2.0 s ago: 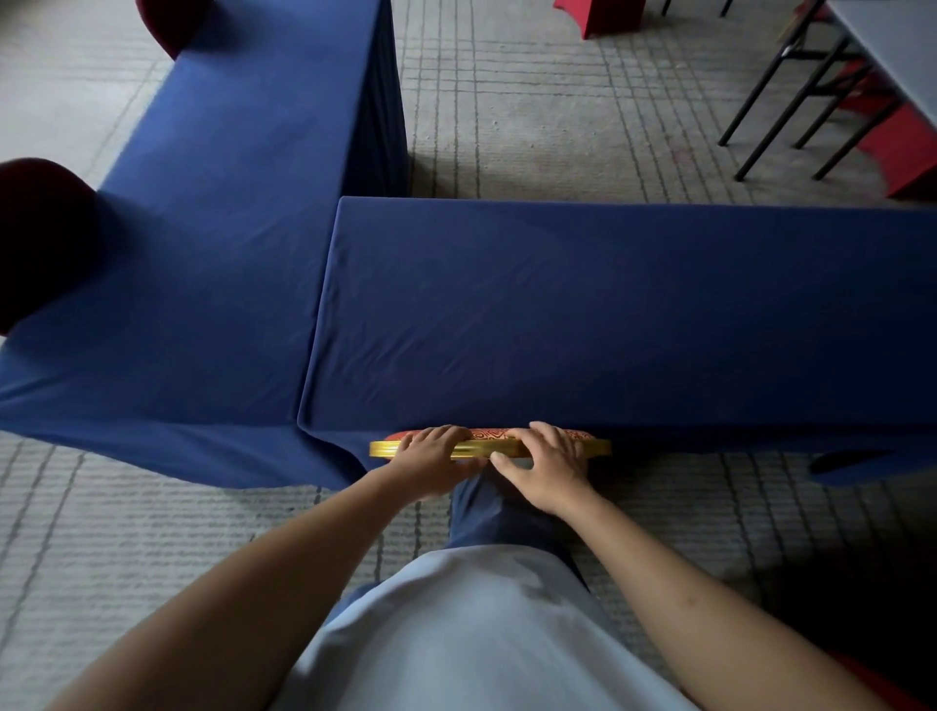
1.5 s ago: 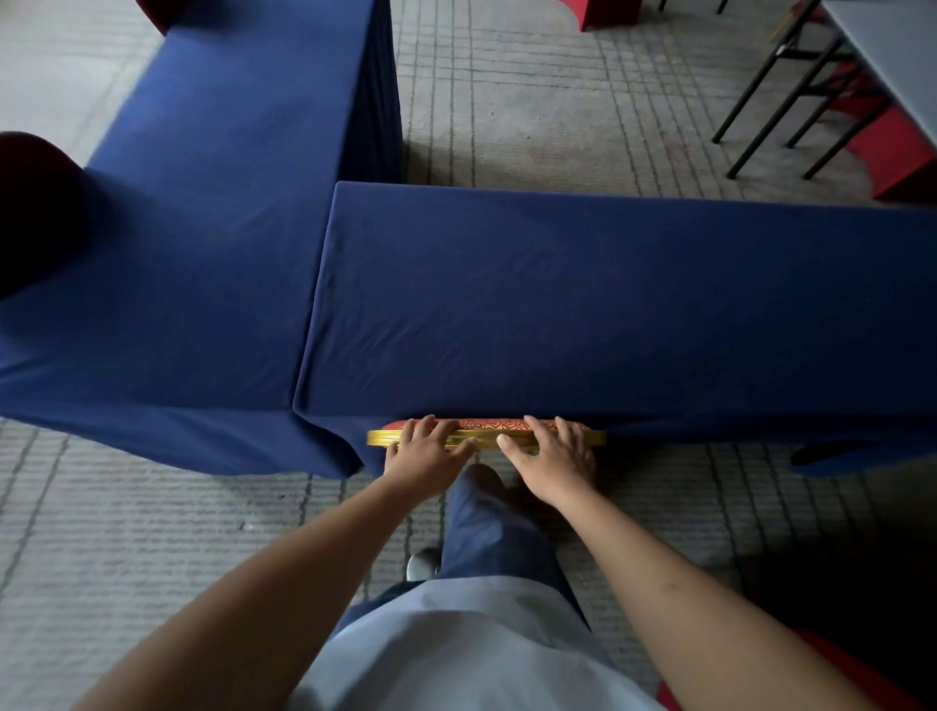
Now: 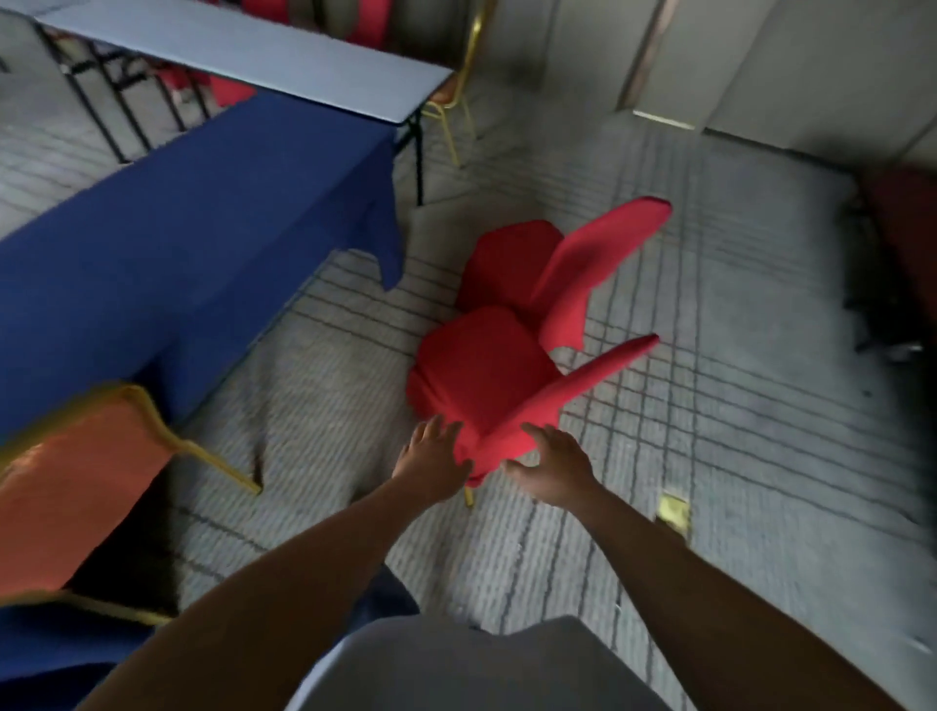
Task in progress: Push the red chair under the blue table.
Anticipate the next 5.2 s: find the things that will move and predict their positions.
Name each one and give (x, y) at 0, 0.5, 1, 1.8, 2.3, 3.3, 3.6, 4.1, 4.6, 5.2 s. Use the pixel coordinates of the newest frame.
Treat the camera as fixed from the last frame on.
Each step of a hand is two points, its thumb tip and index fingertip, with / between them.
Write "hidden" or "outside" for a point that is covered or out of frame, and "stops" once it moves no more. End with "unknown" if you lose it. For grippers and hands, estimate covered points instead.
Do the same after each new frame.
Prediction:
red covered chair: (498, 384) (498, 384) (498, 384) (513, 385) (514, 390) (484, 344) (476, 328) (473, 334) (466, 337) (380, 350)
left hand: (478, 460)/(455, 421) (570, 433)/(555, 396) (599, 387)/(580, 360) (613, 382)/(577, 361) (617, 375)/(577, 344) (506, 219)/(479, 214) (488, 192)/(463, 187) (489, 208)/(470, 195) (494, 251)/(477, 234) (417, 276)/(399, 264)
right hand: (498, 463)/(522, 430) (594, 434)/(612, 410) (622, 386)/(632, 371) (647, 362)/(628, 346) (637, 354)/(606, 334) (526, 206)/(506, 195) (507, 181)/(491, 176) (512, 189)/(499, 186) (517, 230)/(503, 225) (440, 252)/(429, 248)

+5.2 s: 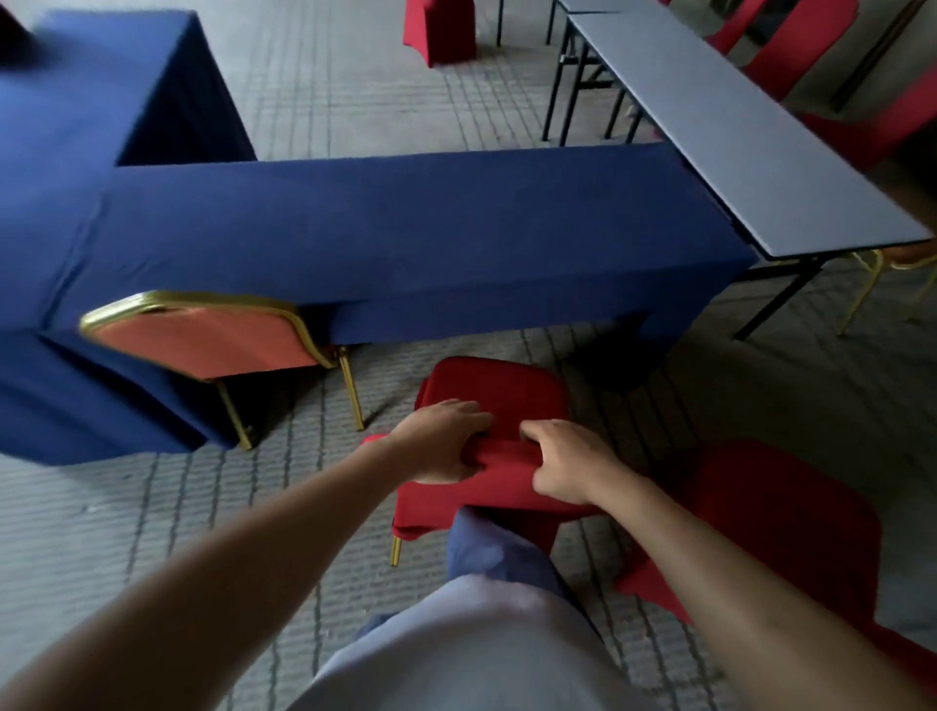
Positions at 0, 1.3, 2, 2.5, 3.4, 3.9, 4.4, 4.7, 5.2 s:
red covered chair: (490, 447) (453, 400) (436, 387) (426, 361) (417, 367) (419, 368) (428, 380) stops
left hand: (481, 469)/(484, 436) (421, 278)/(405, 260) (392, 306)/(382, 286) (369, 270)/(363, 257) (370, 278)/(362, 266) (377, 282)/(364, 268) (384, 270)/(372, 275) (386, 276)/(374, 277) (391, 288)/(378, 281)
right hand: (538, 472)/(532, 454) (463, 261)/(454, 254) (441, 288)/(432, 279) (423, 259)/(412, 250) (415, 269)/(403, 261) (414, 292)/(410, 268) (412, 303)/(418, 264) (409, 300)/(420, 265) (414, 316)/(421, 272)

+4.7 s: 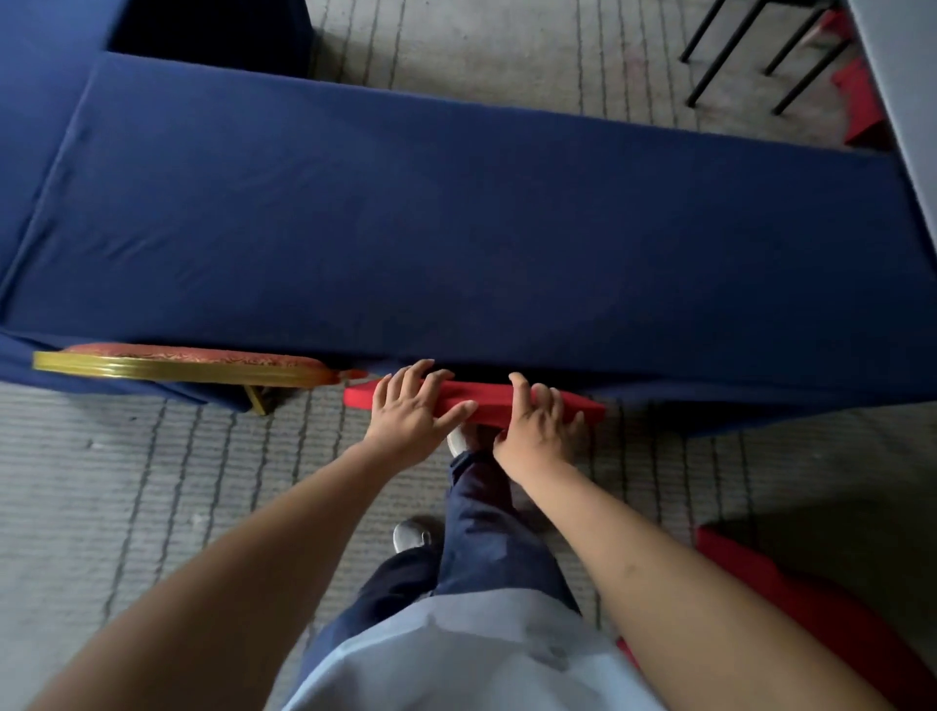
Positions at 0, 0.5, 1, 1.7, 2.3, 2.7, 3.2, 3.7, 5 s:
red covered chair: (820, 623) (820, 623) (820, 623) (820, 623) (820, 623) (820, 623) outside outside outside
left hand: (469, 405)/(448, 372) (474, 420)/(453, 384) (622, 627)/(648, 575) outside outside outside outside outside outside
right hand: (494, 430)/(519, 372) (496, 459)/(520, 389) (616, 644)/(655, 577) outside outside outside outside outside outside

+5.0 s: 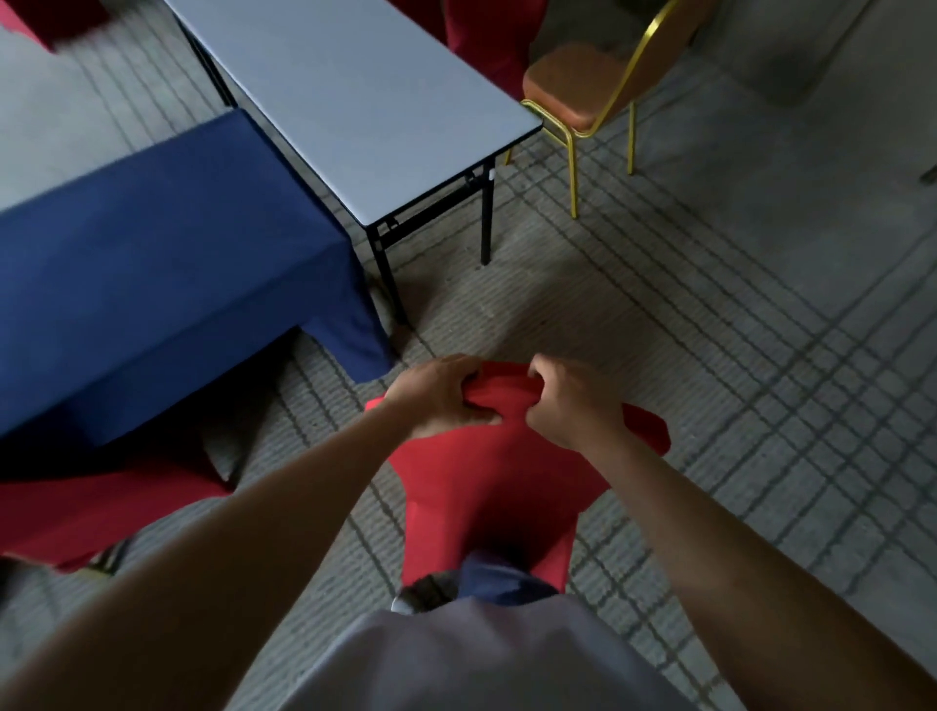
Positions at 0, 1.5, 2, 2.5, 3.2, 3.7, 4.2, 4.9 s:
red covered chair: (495, 469) (440, 528) (354, 549) (291, 501) (251, 433) (245, 441) (241, 450) (178, 427)
left hand: (502, 419)/(477, 383) outside/(372, 703) outside (216, 606)/(175, 589) (115, 383)/(73, 376) (121, 406)/(82, 400) (129, 456)/(86, 444) (73, 456)/(37, 438)
right hand: (543, 402)/(531, 375) outside/(441, 698) outside (260, 559)/(228, 557) (148, 346)/(127, 337) (153, 367)/(134, 361) (153, 415)/(140, 415) (104, 417)/(94, 409)

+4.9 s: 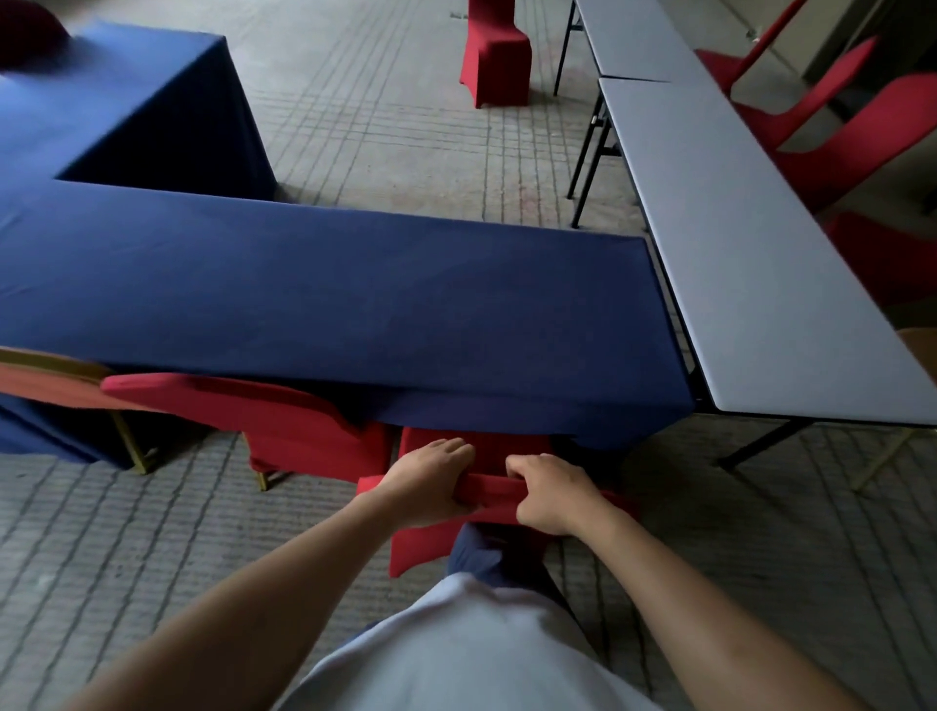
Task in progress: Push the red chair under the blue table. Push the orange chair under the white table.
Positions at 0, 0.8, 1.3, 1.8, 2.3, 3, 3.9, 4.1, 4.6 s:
red covered chair: (490, 495) (486, 403) (488, 422) (487, 416) (488, 412) (481, 415) (475, 421) stops
left hand: (476, 512)/(461, 474) (489, 339)/(467, 315) (486, 377)/(468, 352) (474, 398)/(457, 374) (472, 393)/(458, 371) (471, 378)/(445, 377) (470, 377)/(438, 375) (498, 391)/(469, 375) (672, 443)/(636, 413)
right hand: (527, 504)/(522, 488) (528, 329)/(520, 322) (526, 368)/(520, 358) (518, 393)/(509, 379) (522, 392)/(511, 379) (508, 422)/(511, 383) (500, 423)/(518, 379) (512, 433)/(529, 387) (716, 495)/(731, 471)

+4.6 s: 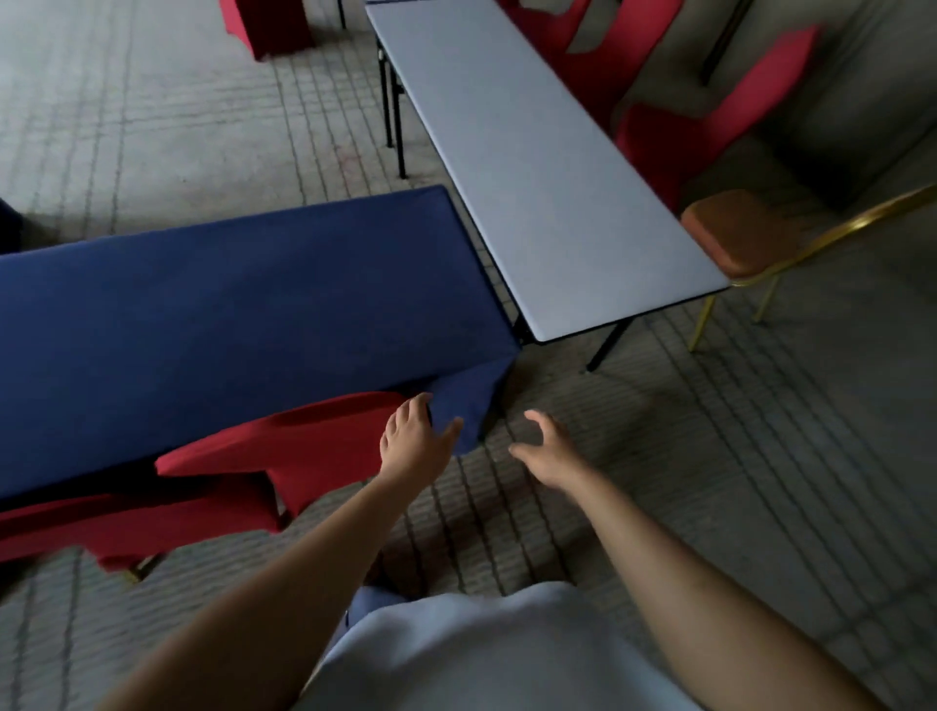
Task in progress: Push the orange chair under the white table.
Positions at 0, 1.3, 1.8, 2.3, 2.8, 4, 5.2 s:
orange chair with gold frame: (769, 242) (769, 242) (769, 242) (769, 242) (769, 242) (769, 242) (741, 208)
left hand: (457, 417)/(426, 395) outside outside outside outside outside (899, 98)/(879, 100)
right hand: (511, 449)/(527, 417) outside outside outside outside outside (914, 97)/(914, 91)

